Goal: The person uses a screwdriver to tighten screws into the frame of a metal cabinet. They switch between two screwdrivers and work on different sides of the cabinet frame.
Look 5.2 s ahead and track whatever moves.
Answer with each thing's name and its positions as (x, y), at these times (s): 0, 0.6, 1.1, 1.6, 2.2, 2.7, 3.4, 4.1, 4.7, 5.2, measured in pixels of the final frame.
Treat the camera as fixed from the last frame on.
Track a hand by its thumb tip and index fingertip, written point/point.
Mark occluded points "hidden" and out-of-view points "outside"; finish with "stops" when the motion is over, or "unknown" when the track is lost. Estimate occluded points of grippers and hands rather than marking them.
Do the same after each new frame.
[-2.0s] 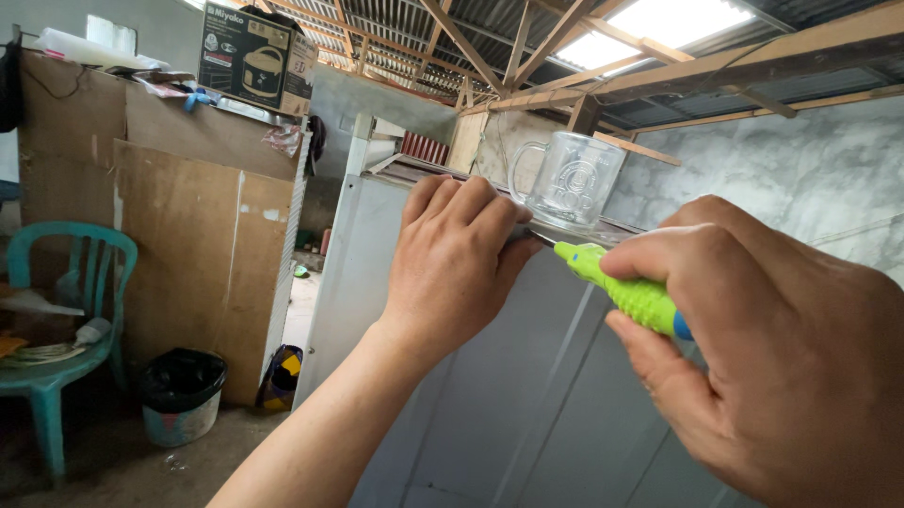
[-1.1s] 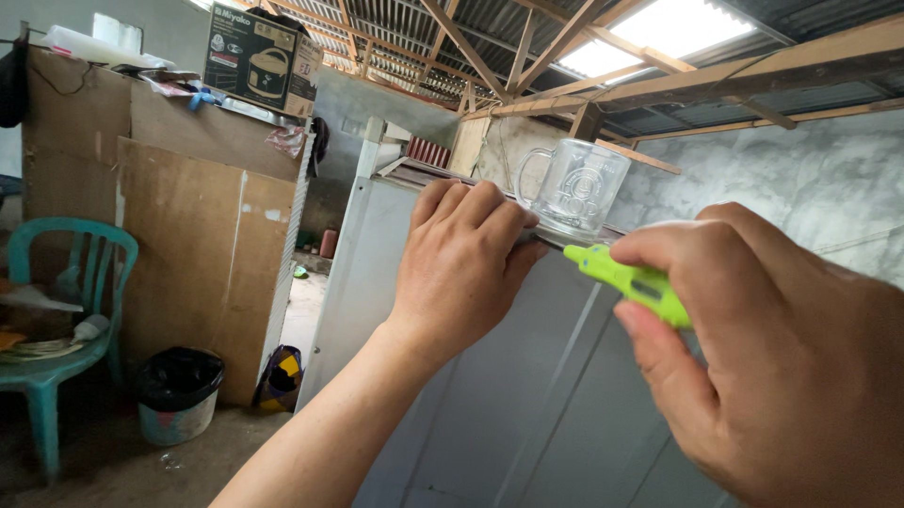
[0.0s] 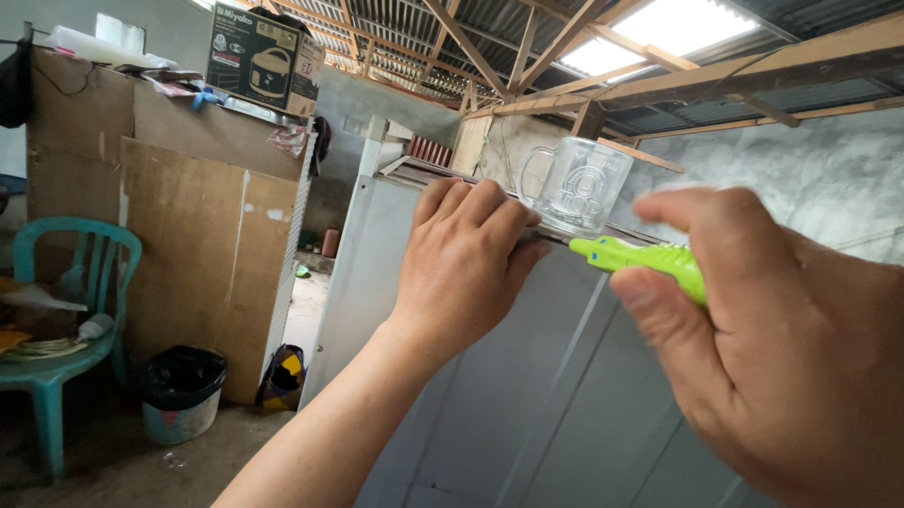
lime green screwdriver: (636, 260) (641, 264) (645, 261) (648, 258) (638, 254) (659, 259) (858, 252) (871, 250) outside (827, 294)
left hand: (543, 248)/(526, 226) (544, 248)/(527, 224) (542, 246)/(532, 221) (540, 243)/(533, 225) (541, 244)/(534, 226) (546, 244)/(535, 230) (609, 154)/(604, 150) (560, 114)/(573, 123) (647, 277)/(646, 241) (633, 274)/(630, 237)
right hand: (631, 282)/(641, 209) (632, 291)/(660, 206) (646, 296)/(675, 191) (663, 287)/(690, 168) (617, 294)/(638, 186) (642, 292)/(663, 213) (842, 265)/(900, 207) (855, 253)/outside (897, 318)/outside (802, 287)/(878, 264)

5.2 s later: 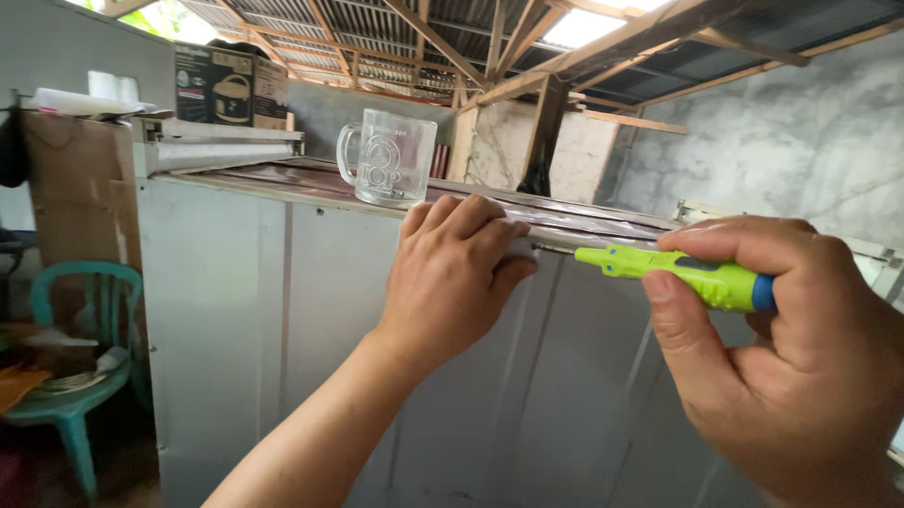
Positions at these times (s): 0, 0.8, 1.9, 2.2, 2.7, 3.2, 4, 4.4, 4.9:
lime green screwdriver: (672, 272) (642, 279) (602, 296) (589, 300) (554, 278) (581, 286) (591, 287) stops
left hand: (533, 265)/(524, 229) (518, 253)/(500, 231) (514, 257)/(497, 227) (516, 259)/(496, 229) (517, 262)/(499, 236) (515, 259)/(499, 232) (504, 255)/(486, 232) stops
right hand: (652, 268)/(712, 237) (624, 276)/(685, 248) (584, 293)/(647, 260) (568, 304)/(626, 270) (565, 326)/(585, 283) (607, 295)/(626, 305) (574, 305)/(616, 291) (584, 302)/(611, 300) (593, 332)/(626, 283)

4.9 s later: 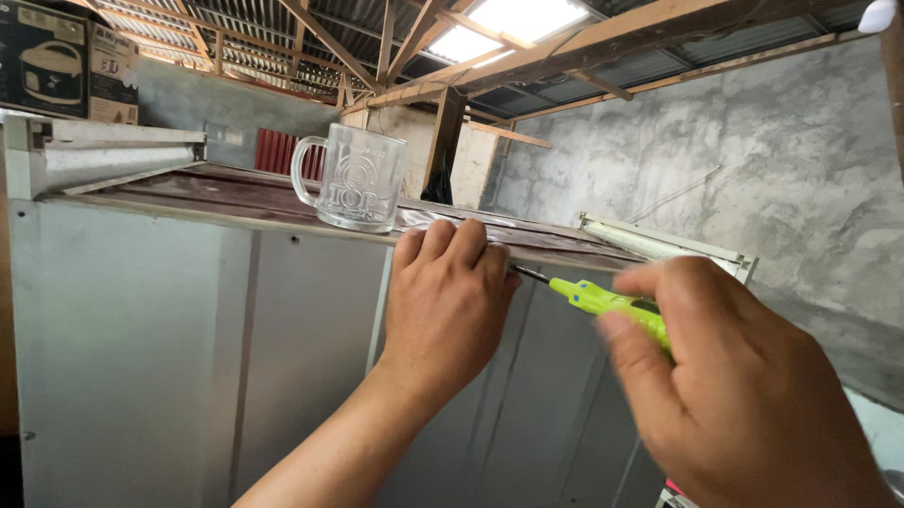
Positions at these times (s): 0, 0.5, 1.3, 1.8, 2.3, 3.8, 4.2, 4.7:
left hand: (516, 279)/(499, 259) (512, 277)/(494, 260) (509, 281)/(495, 257) (504, 279)/(490, 256) (502, 278)/(491, 250) (538, 284)/(519, 262) (508, 267)/(509, 252) (507, 266)/(510, 253)
right hand: (615, 337)/(632, 296) (604, 333)/(620, 285) (616, 322)/(623, 276) (615, 324)/(647, 251) (624, 318)/(651, 249) (603, 301)/(633, 276) (616, 312)/(642, 262) (613, 325)/(639, 269)

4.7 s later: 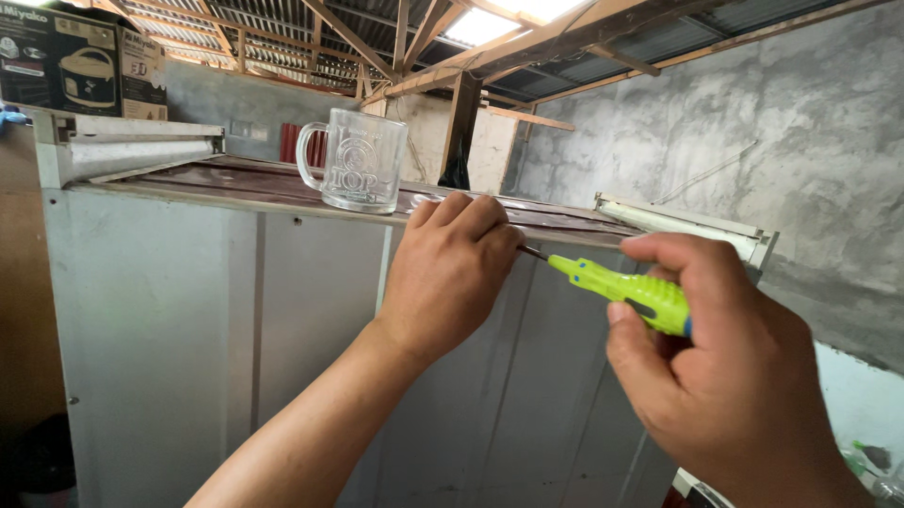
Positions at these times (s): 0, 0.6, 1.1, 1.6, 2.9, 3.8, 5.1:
lime green screwdriver: (619, 288) (695, 318) (641, 310) (626, 309) (619, 309) (583, 282) (585, 282)
left hand: (511, 252)/(515, 239) (505, 259)/(501, 253) (515, 272)/(513, 243) (509, 263)/(507, 236) (507, 256)/(503, 241) (498, 256)/(494, 243) (497, 257)/(491, 244)
right hand: (616, 311)/(645, 253) (686, 339)/(736, 278) (640, 332)/(667, 289) (623, 328)/(648, 291) (611, 327)/(641, 292) (567, 308)/(595, 262) (578, 315)/(612, 252)

